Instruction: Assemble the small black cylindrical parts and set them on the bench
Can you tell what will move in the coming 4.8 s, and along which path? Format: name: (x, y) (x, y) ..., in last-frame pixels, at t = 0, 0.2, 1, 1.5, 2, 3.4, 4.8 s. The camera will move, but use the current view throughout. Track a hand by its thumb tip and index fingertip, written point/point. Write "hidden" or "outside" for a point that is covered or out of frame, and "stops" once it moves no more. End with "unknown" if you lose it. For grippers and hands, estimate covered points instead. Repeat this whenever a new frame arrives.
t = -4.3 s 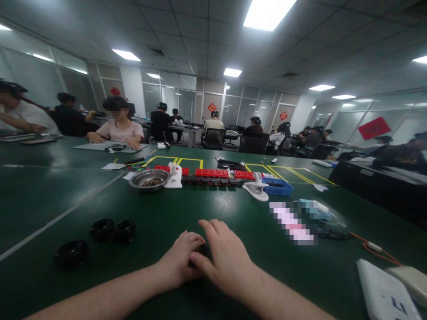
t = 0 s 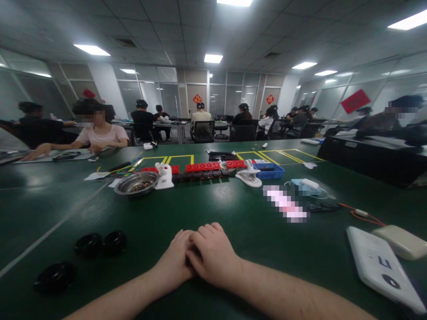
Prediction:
black cylindrical part: (192, 253) (196, 253) (194, 253) (194, 252) (191, 249) (194, 246) (195, 245)
left hand: (196, 264)/(205, 245) (200, 267)/(207, 243) (199, 264)/(204, 246) (199, 269)/(204, 247) (196, 259)/(199, 241) (195, 257)/(201, 237) (194, 256)/(200, 237)
right hand: (190, 253)/(193, 246) (191, 251)/(197, 242) (195, 257)/(194, 244) (193, 257)/(193, 242) (197, 256)/(188, 242) (194, 249)/(191, 229) (196, 249)/(191, 226)

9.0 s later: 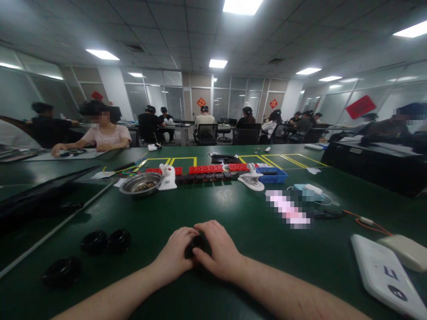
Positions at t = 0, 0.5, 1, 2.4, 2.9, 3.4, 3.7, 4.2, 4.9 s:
black cylindrical part: (197, 246) (197, 246) (198, 246) (205, 243) (170, 254) (105, 269) (97, 274) (95, 271) (134, 247)
black cylindrical part: (62, 272) (62, 272) (62, 272) (62, 272) (62, 272) (62, 272) (62, 272) (68, 271) (119, 249)
black cylindrical part: (94, 242) (94, 242) (94, 242) (94, 242) (94, 242) (94, 242) (94, 242) (91, 243) (121, 232)
black cylindrical part: (119, 240) (119, 240) (119, 240) (119, 240) (119, 240) (119, 240) (119, 240) (106, 246) (135, 232)
left hand: (194, 258)/(202, 239) (196, 257)/(202, 239) (194, 257)/(202, 239) outside/(208, 272) outside unknown
right hand: (198, 251)/(193, 232) (198, 252)/(194, 233) (196, 254)/(194, 232) (209, 260)/(204, 221) (161, 276)/(165, 234) (89, 298)/(105, 253) (98, 269)/(125, 226) (109, 235)/(129, 224) (145, 216)/(149, 211)

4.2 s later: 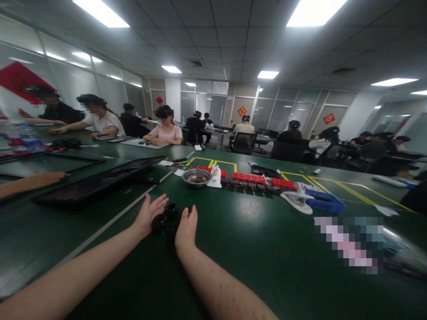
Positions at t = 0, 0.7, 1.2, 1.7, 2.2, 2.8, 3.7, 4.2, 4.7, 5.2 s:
black cylindrical part: (171, 231) (194, 224) (239, 222) (249, 218) stops
black cylindrical part: (159, 224) (186, 221) (230, 220) (240, 216) stops
black cylindrical part: (171, 211) (189, 210) (233, 208) (243, 205) (245, 203) (239, 201) (258, 267) (261, 264) (256, 252) (256, 251)
black cylindrical part: (179, 216) (197, 213) (241, 210) (250, 207) stops
left hand: (148, 193)/(166, 195) (183, 196)/(195, 199) (229, 197)/(234, 200) (237, 194)/(242, 196) (252, 225)/(252, 216) (273, 280)/(271, 278) unknown
right hand: (186, 209)/(193, 206) (207, 203)/(206, 201) (251, 201)/(242, 200) (260, 200)/(251, 199) (258, 193)/(259, 189) (233, 198)/(233, 197) (251, 283)/(236, 256) (244, 277)/(250, 258) (249, 270)/(249, 238) (250, 264)/(253, 232)

